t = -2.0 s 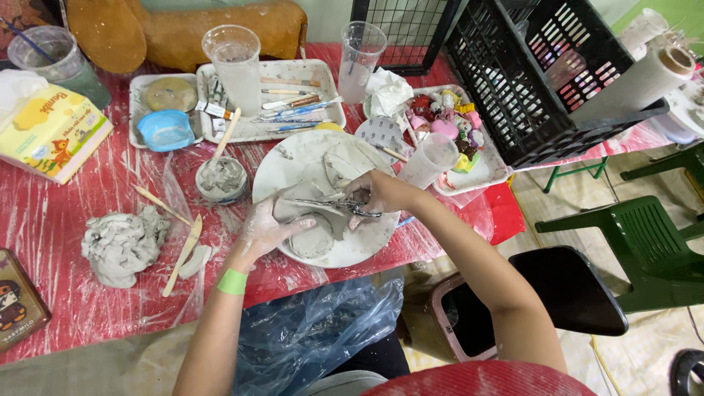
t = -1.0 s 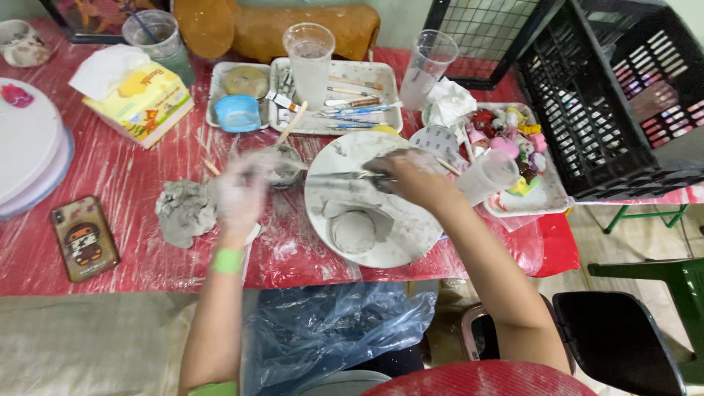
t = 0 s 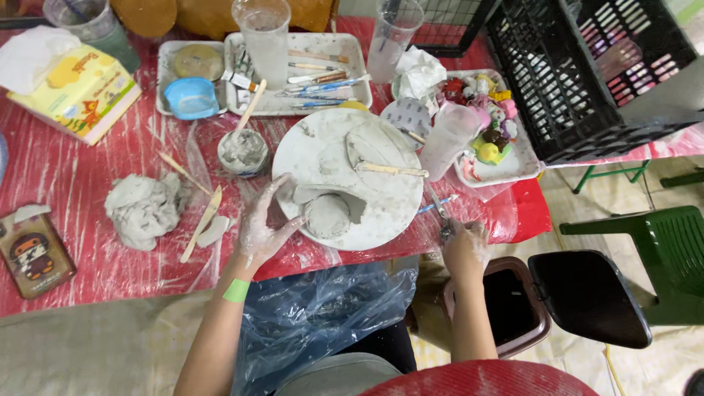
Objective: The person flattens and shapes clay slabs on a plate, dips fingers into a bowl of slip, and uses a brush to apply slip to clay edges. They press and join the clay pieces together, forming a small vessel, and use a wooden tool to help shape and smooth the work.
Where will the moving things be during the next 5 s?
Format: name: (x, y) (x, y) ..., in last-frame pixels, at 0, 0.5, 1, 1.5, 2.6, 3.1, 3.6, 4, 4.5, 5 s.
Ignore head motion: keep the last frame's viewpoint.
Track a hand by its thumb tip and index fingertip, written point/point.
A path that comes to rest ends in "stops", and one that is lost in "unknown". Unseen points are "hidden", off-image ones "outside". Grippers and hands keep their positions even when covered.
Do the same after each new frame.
long grey clay slab: (328, 195) (330, 194) (333, 184) (336, 190) (341, 196) (342, 191) (332, 191) (334, 190) (341, 194) (341, 198)
left hand: (302, 216)/(288, 178) (311, 204)/(304, 184) (321, 193)/(299, 176) (320, 201)/(296, 171) (323, 217)/(317, 206) (326, 200)/(318, 189) (312, 202)/(307, 188) (323, 204)/(314, 180) (318, 208)/(306, 186) (310, 214)/(297, 207)
right hand: (449, 237)/(452, 218) (347, 203)/(352, 185) (349, 194)/(347, 177) (350, 206)/(346, 174) (357, 200)/(355, 185) (357, 196)/(354, 185) (353, 197)/(352, 185) (353, 198)/(351, 182) (357, 203)/(366, 180) (365, 208)/(371, 196)

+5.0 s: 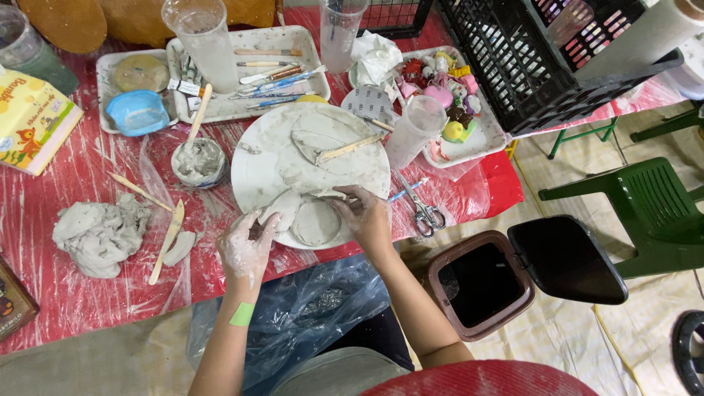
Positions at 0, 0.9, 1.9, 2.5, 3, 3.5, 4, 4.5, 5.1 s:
long grey clay slab: (308, 197) (312, 189) (327, 191) (327, 192) (332, 186) (330, 193) (329, 193) (329, 198) (323, 191)
short grey clay slab piece: (279, 209) (277, 203) (259, 176) (253, 184) stops
left hand: (276, 218)/(262, 212) (280, 207)/(264, 198) (255, 178)/(243, 160) (302, 196)/(298, 188) (318, 193)/(315, 176) (321, 193)/(322, 169) (317, 194)/(313, 178) (318, 189)/(312, 178) (316, 250)/(312, 226)
right hand: (332, 204)/(336, 191) (329, 194)/(331, 183) (335, 208)/(336, 179) (331, 203)/(332, 186) (340, 209)/(352, 183) (339, 216)/(346, 196) (331, 202)/(340, 188) (337, 219)/(343, 201) (351, 213)/(328, 197)

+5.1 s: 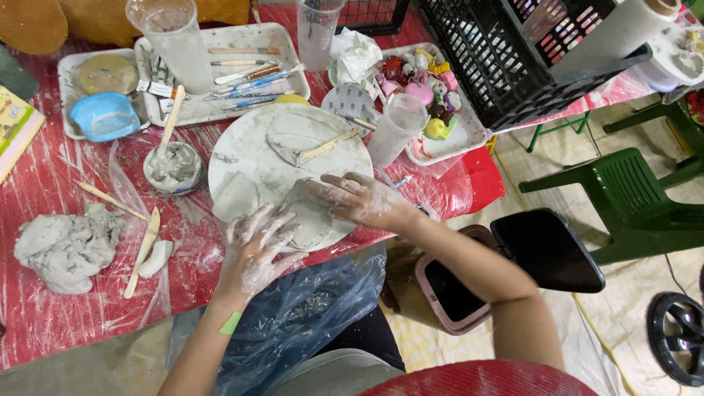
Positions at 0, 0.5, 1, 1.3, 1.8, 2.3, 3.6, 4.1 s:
long grey clay slab: (306, 192) (309, 191) (311, 192) (316, 196) (310, 195) (307, 195) (317, 197) (321, 197)
left hand: (301, 253)/(296, 229) (300, 249)/(293, 234) (308, 242)/(296, 217) (321, 224)/(306, 166) (310, 229)/(300, 212) (308, 240)/(286, 201) (316, 204)/(316, 163) (307, 201)/(304, 165)
right hand: (335, 215)/(311, 199) (351, 216)/(321, 205) (331, 220)/(324, 176) (327, 219)/(327, 185) (330, 215)/(329, 202) (326, 223)/(325, 199) (336, 221)/(334, 216) (353, 207)/(352, 192)

